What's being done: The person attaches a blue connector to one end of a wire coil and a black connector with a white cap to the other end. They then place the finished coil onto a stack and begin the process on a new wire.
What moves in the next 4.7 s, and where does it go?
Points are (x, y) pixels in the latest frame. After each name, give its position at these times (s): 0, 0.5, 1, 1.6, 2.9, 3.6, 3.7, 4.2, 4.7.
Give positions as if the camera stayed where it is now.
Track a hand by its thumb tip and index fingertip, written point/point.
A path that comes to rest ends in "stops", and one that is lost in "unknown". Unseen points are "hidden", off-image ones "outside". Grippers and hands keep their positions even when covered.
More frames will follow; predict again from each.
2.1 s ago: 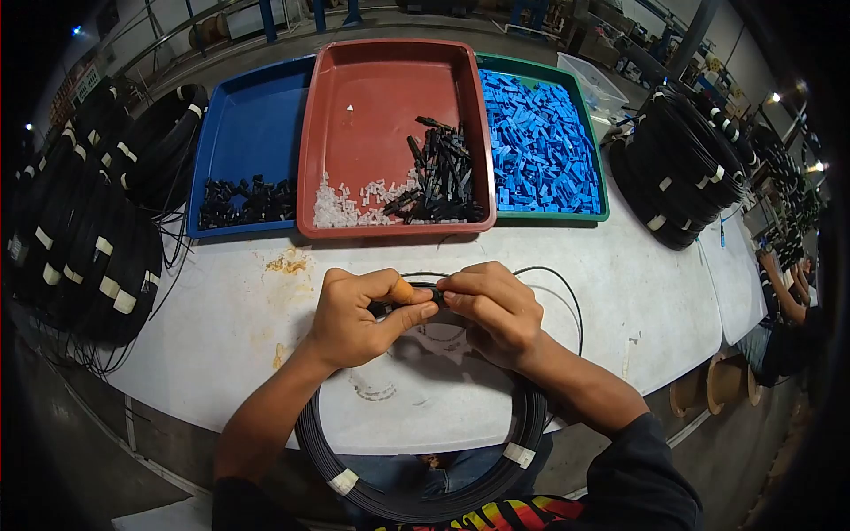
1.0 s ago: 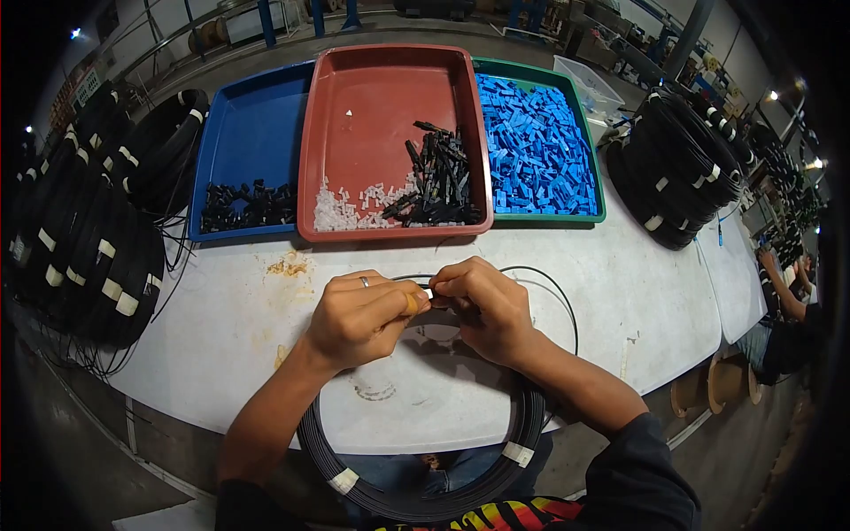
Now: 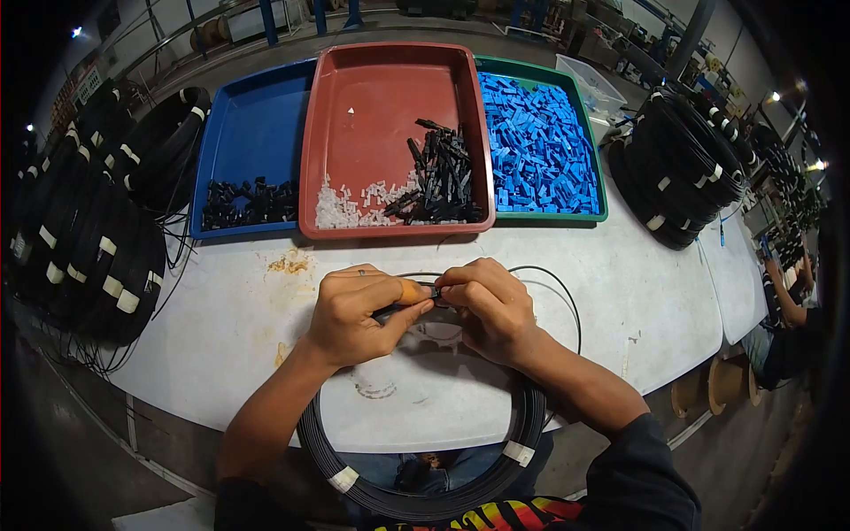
blue connector: hidden (388, 320) hidden hidden hidden hidden hidden (404, 295) (405, 289)
left hand: (428, 307)/(421, 296) (429, 311)/(421, 306) (418, 302)/(405, 315) (424, 306)/(407, 319) (426, 314)/(411, 316) (422, 311)/(403, 322) (421, 311)/(408, 320) (420, 302)/(378, 203) (427, 311)/(397, 207)
right hand: (461, 302)/(452, 296) (450, 302)/(455, 303) (454, 309)/(445, 295) (454, 306)/(451, 302) (453, 305)/(454, 299) (457, 314)/(452, 301) (459, 315)/(450, 300) (454, 286)/(459, 262) (447, 290)/(447, 264)

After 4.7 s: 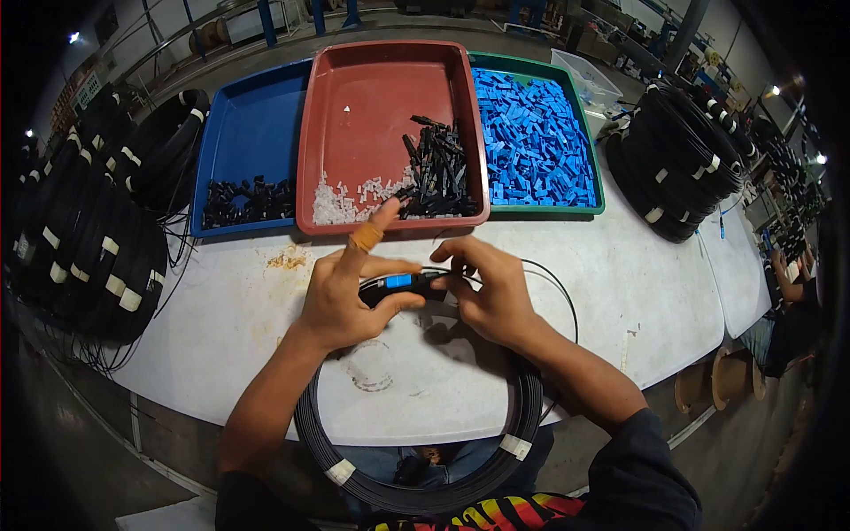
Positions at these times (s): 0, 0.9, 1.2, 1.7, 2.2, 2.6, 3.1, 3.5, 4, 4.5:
black wire coil with tape bands: (418, 394) (415, 399) (343, 399) (372, 433) (387, 393) (391, 391) (403, 399) (420, 426) (395, 395) (388, 376)
blue connector: (398, 281) (393, 296) (415, 268) (465, 315) (504, 351) (527, 373) hidden hidden hidden hidden
left hand: (421, 303)/(388, 200) (347, 478)/(288, 440) (332, 503)/(228, 473) outside (391, 474)/(452, 530) (413, 480)/(468, 496) (442, 499)/(486, 497) (427, 520)/(465, 525) (374, 502)/(416, 504) (225, 215)/(228, 203)
right hand: (441, 282)/(440, 256) (441, 315)/(432, 277) (402, 278)/(396, 214) (414, 307)/(428, 253) (517, 308)/(469, 278) (551, 330)/(499, 317) (454, 220)/(449, 202) (373, 241)/(379, 247) (367, 275)/(371, 273) (362, 273)/(362, 269)

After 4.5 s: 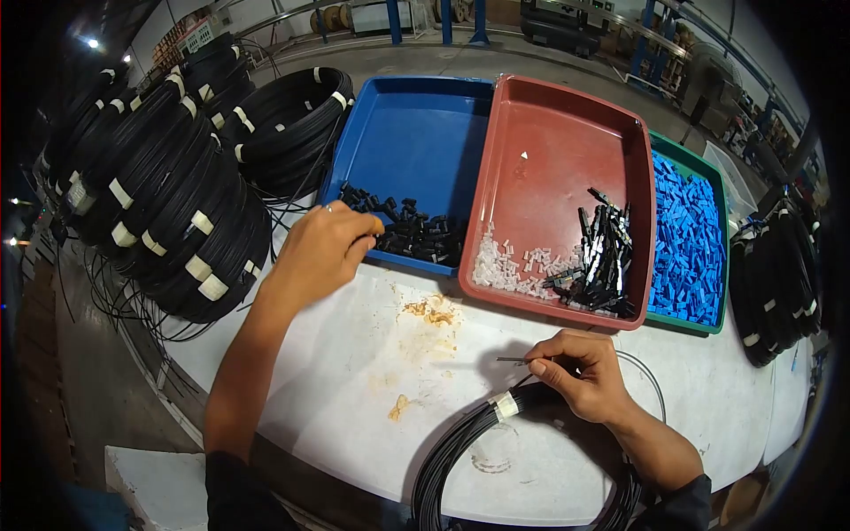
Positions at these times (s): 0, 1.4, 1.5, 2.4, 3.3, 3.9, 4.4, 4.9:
black wire coil with tape bands: (526, 474) (545, 498) (548, 501) (529, 478) (528, 478) (536, 493) (547, 494) (546, 491)
small black connector boot: hidden (584, 366) (591, 382) (384, 230) hidden hidden hidden hidden
small black connector boot: hidden hidden hidden hidden hidden (575, 300) (577, 364) (580, 365)
left hand: (372, 241)/(378, 228) (579, 377)/(582, 360) (583, 392)/(587, 376) (375, 230)/(386, 221) (399, 224)/(409, 215) (577, 306)/(570, 292) (573, 378)/(572, 358) (570, 373)/(573, 361)
right hand: (530, 366)/(528, 358) (633, 387)/(632, 383) (624, 399)/(625, 396) (613, 394)/(614, 392) (615, 382)/(617, 385) (622, 340)/(616, 344) (617, 377)/(619, 375) (617, 377)/(618, 376)

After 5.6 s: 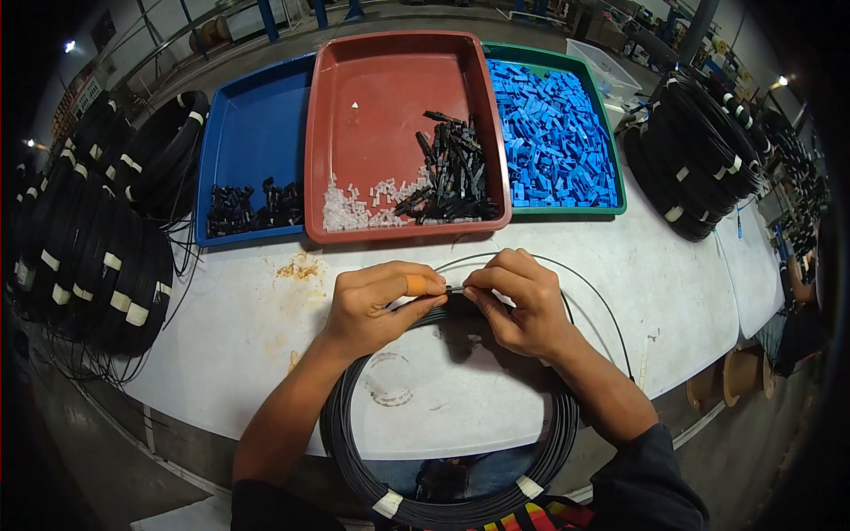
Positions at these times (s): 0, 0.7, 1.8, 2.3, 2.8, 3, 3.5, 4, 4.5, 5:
black wire coil with tape bands: (449, 412) (450, 414) (454, 409) (463, 382) (464, 373) (463, 372) (461, 372) (460, 405) (456, 417) (451, 409)
long black connector body: hidden hidden hidden hidden hidden hidden hidden (441, 179) (425, 259) (431, 286)
left hand: (438, 299)/(437, 286) (438, 307)/(441, 300) (431, 286)/(429, 253) (434, 162)/(447, 149) (467, 144)/(480, 133) (465, 149)/(476, 142) (469, 143)/(478, 137) (447, 185)/(445, 141) (428, 276)/(428, 242) (429, 295)/(432, 281)
right hand: (474, 289)/(475, 285) (460, 310)/(454, 289) (464, 309)/(458, 294) (466, 306)/(462, 294) (467, 307)/(464, 293) (467, 307)/(465, 292) (467, 309)/(461, 292) (478, 302)/(467, 288) (468, 305)/(463, 293) (482, 291)/(469, 277)

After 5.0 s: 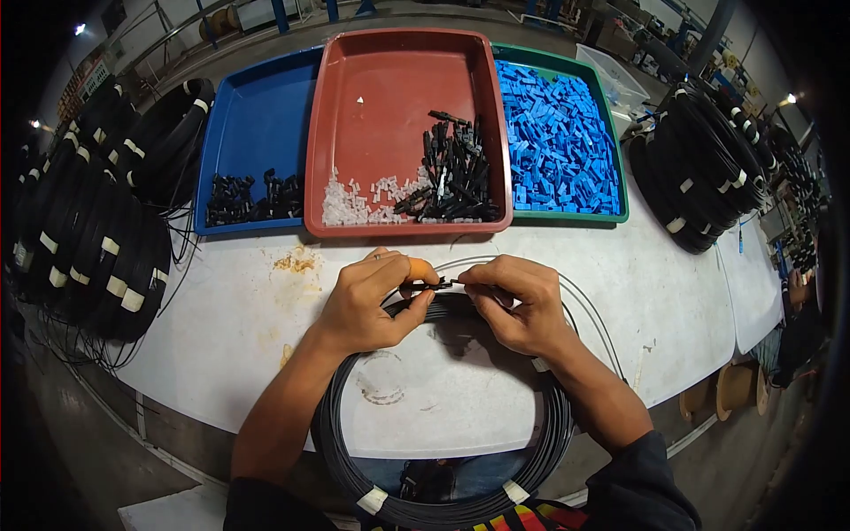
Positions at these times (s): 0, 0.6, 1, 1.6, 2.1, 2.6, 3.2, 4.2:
long black connector body: (428, 285) (431, 291) (432, 296) (431, 299) (417, 288) (428, 295) (431, 296) (448, 299)
left hand: (425, 295)/(429, 281) (428, 300)/(434, 279) (435, 306)/(438, 287) (431, 304)/(434, 295) (422, 293)/(423, 282) (429, 301)/(429, 284) (441, 305)/(437, 285) (441, 309)/(429, 314)
right hand: (479, 293)/(467, 278) (461, 302)/(463, 289) (462, 303)/(464, 291) (457, 309)/(459, 295) (473, 292)/(478, 275) (471, 300)/(469, 292) stops

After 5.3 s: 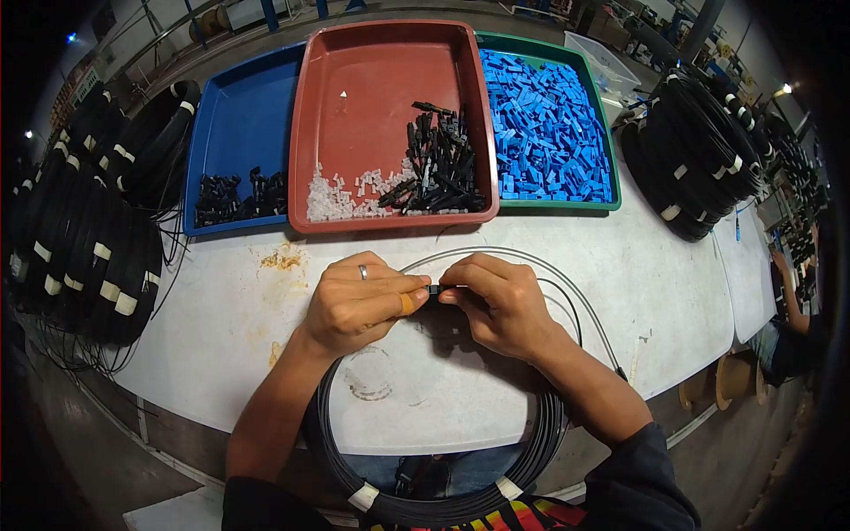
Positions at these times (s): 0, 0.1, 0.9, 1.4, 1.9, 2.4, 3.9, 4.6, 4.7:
black wire coil with tape bands: (436, 408) (436, 408) (436, 408) (434, 409) (434, 407) (435, 409) (424, 400) (411, 378) (411, 377)
left hand: (423, 294)/(415, 302) (422, 294)/(414, 301) (422, 295)/(416, 300) (422, 298)/(412, 233) (414, 294)/(407, 245) (415, 296)/(409, 248) (377, 215)/(378, 196) (341, 202)/(342, 194) (337, 198)/(338, 194)
right hand: (448, 299)/(448, 285) (450, 296)/(448, 282) (445, 297)/(446, 285) (461, 286)/(456, 275) (462, 305)/(428, 283) (463, 306)/(425, 282) (455, 300)/(442, 284) (449, 304)/(444, 283) (449, 304)/(441, 283)

